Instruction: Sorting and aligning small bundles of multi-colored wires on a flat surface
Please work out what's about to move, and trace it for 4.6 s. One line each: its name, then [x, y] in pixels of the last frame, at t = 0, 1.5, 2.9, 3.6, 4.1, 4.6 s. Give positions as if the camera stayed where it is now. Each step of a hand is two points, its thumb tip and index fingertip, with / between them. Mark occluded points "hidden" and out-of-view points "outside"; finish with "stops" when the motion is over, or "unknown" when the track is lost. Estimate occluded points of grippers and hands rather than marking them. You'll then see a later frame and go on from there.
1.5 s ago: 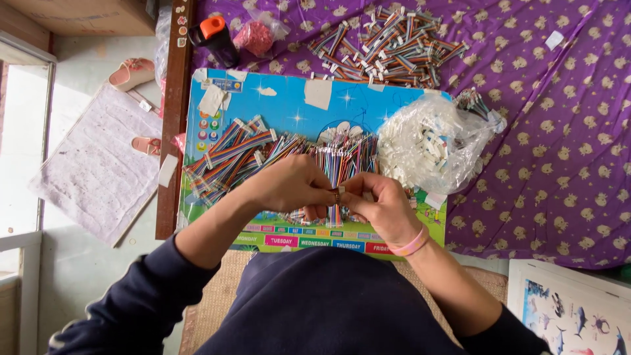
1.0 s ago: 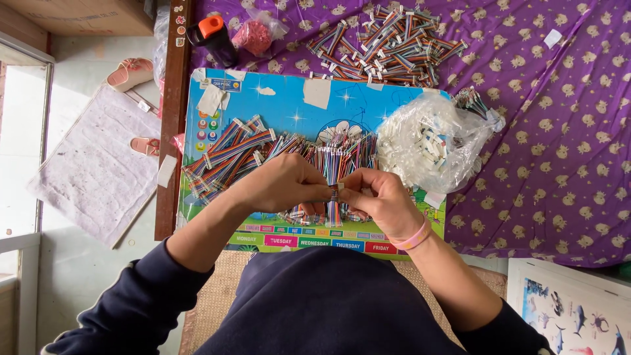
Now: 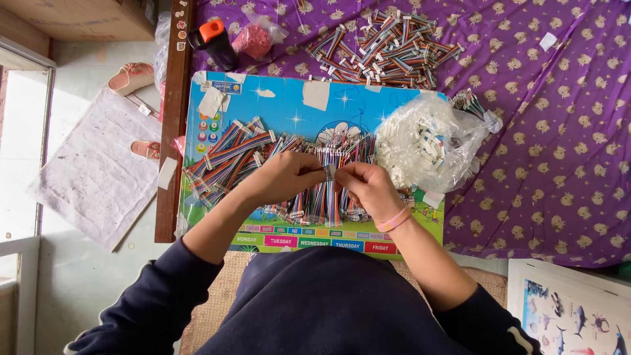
multi-colored ribbon cable: [317, 179] [250, 147] stops
multi-colored ribbon cable: hidden [330, 195] [331, 179] [337, 202] stops
left hand: [323, 175]/[320, 180] [314, 180]/[311, 187] [340, 153]/[346, 161] [360, 182]/[346, 199] [351, 179]/[340, 193] [352, 181]/[347, 194]
right hand: [336, 172]/[332, 178] [347, 211]/[355, 230] [354, 181]/[341, 187] [356, 156]/[352, 171] [361, 157]/[351, 164] [355, 161]/[350, 168]

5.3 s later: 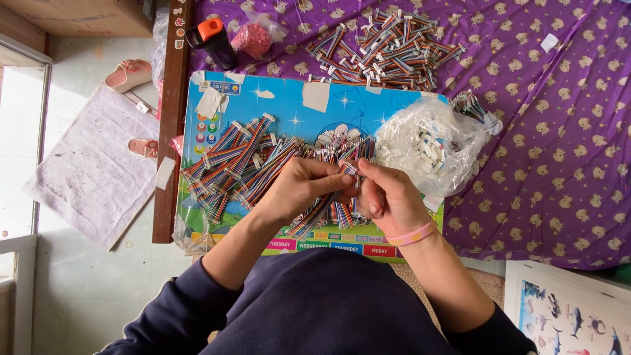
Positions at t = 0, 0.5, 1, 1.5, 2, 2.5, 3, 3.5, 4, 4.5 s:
multi-colored ribbon cable: [321, 205] [318, 198] [312, 213] [312, 213] [303, 219] [301, 216] stops
small white plastic connector: hidden [365, 185] [353, 178] [354, 180] [352, 197] [352, 199] [351, 199] [349, 199] [349, 198] [345, 203]
left hand: [354, 178]/[352, 189] [344, 174]/[347, 181] [348, 202]/[348, 210] [350, 202]/[349, 207] [341, 217]/[341, 220] [341, 215]/[342, 216] [340, 213]/[340, 214] [337, 213]/[339, 214] [338, 212]/[340, 213] [337, 212]/[336, 218]
right hand: [361, 159]/[369, 200] [369, 177]/[354, 149] [356, 183]/[349, 170] [368, 178]/[360, 171] [358, 199]/[350, 188] [359, 202]/[351, 190] [360, 202]/[351, 191] [354, 204]/[347, 192] [346, 204]/[345, 195] [343, 207]/[341, 200]

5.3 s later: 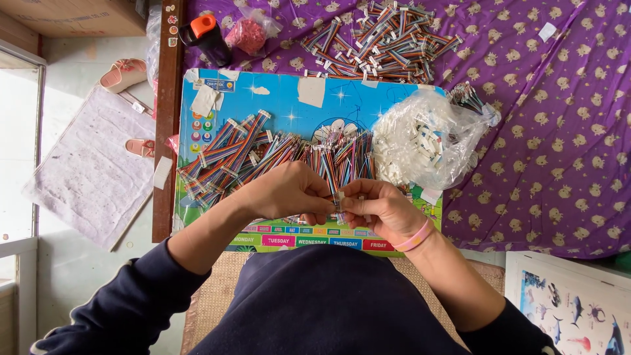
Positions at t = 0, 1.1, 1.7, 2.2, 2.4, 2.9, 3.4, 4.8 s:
multi-colored ribbon cable: [294, 209] [294, 210] [302, 204] [300, 208] [291, 190] stops
small white plastic connector: [340, 200] [341, 198] [348, 190] [345, 190] [344, 186] [344, 187] [346, 181] [343, 182]
left hand: [334, 207]/[331, 216] [332, 203]/[332, 218] [331, 178]/[329, 192] [337, 183]/[335, 195] [330, 186]/[329, 198] [331, 188]/[330, 200] [333, 185]/[327, 199] [328, 180]/[320, 192]
right hand: [345, 205]/[343, 197] [342, 202]/[343, 195] [350, 191]/[348, 186] [348, 194]/[345, 188] [342, 193]/[342, 185] [342, 195]/[342, 188] [344, 187]/[343, 180] [342, 188]/[339, 182]

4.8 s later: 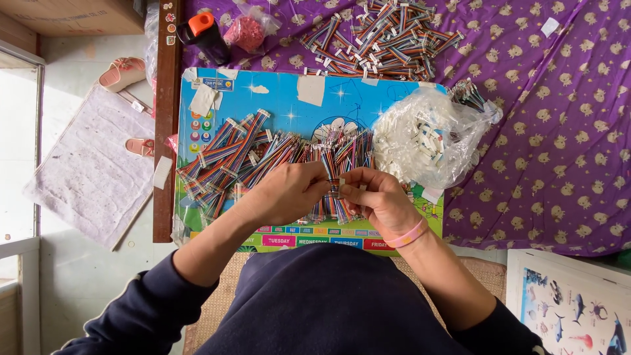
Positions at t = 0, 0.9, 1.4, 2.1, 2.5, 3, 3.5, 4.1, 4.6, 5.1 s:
multi-colored ribbon cable: [291, 192] [233, 151] stops
multi-colored ribbon cable: hidden [333, 183] [344, 142] [317, 160] [335, 203] [327, 208] [323, 205] [321, 208] [319, 204] [305, 206]
small white plastic connector: [342, 184] [248, 115] stops
left hand: [327, 182]/[320, 193] [315, 189]/[315, 196] [363, 188]/[361, 206] [302, 121]/[313, 125] [361, 180]/[351, 195] [366, 180]/[358, 197] [357, 180]/[355, 194] [354, 181]/[352, 198] [353, 184]/[352, 195] [337, 184]/[341, 191]
right hand: [342, 189]/[339, 183] [346, 212]/[352, 212] [350, 194]/[341, 198] [340, 208]/[338, 223] [352, 158]/[344, 166] [357, 158]/[346, 163] [365, 156]/[350, 173] [364, 160]/[354, 193] [351, 160]/[342, 173] [357, 183]/[353, 160]

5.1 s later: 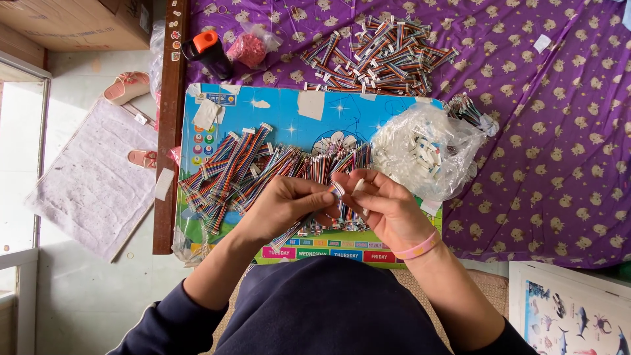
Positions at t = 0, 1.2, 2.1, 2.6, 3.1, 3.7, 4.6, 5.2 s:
small white plastic connector: [359, 185] [350, 211] [348, 207] [348, 217] [348, 213] [350, 212] [339, 212] [344, 205]
left hand: [335, 198]/[339, 205] [337, 223]/[339, 228] [337, 218]/[336, 222] [336, 227]/[337, 230] [338, 223]/[337, 226] [338, 222]/[339, 226] [328, 220]/[328, 233] [337, 211]/[336, 226]
right hand: [355, 197]/[351, 174] [358, 212]/[347, 201] [355, 210]/[347, 201] [353, 218]/[346, 212] [351, 213]/[346, 208] [352, 214]/[348, 210] [338, 218]/[336, 216] [348, 210]/[346, 205]

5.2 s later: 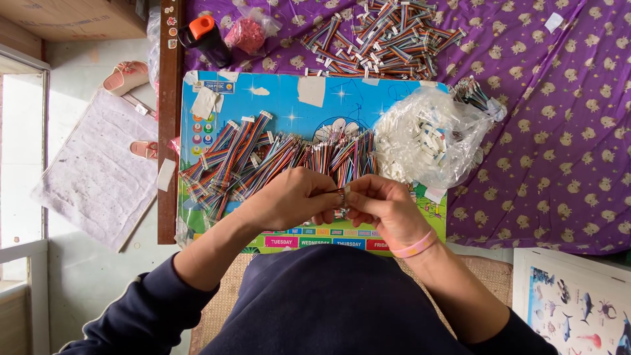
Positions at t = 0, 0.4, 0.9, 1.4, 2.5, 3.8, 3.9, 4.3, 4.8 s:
multi-colored ribbon cable: [301, 205] [307, 204] [312, 209] [302, 215] [299, 219] hidden hidden hidden hidden
multi-colored ribbon cable: hidden hidden hidden hidden hidden [331, 176] [345, 159] [342, 146] [325, 144]
left hand: [339, 200]/[337, 215] [338, 197]/[333, 213] [332, 184]/[332, 194] [339, 194]/[330, 201] [338, 194]/[338, 203] [333, 186]/[327, 201] [333, 182]/[343, 190] [347, 185]/[340, 185] [342, 164]/[349, 174]
right hand: [350, 198]/[347, 193] [349, 195]/[349, 191] [353, 193]/[350, 190] [358, 196]/[354, 192] [350, 203]/[346, 197] [338, 194]/[334, 209] [347, 190]/[347, 205] [347, 192]/[334, 191] [343, 201]/[341, 212]

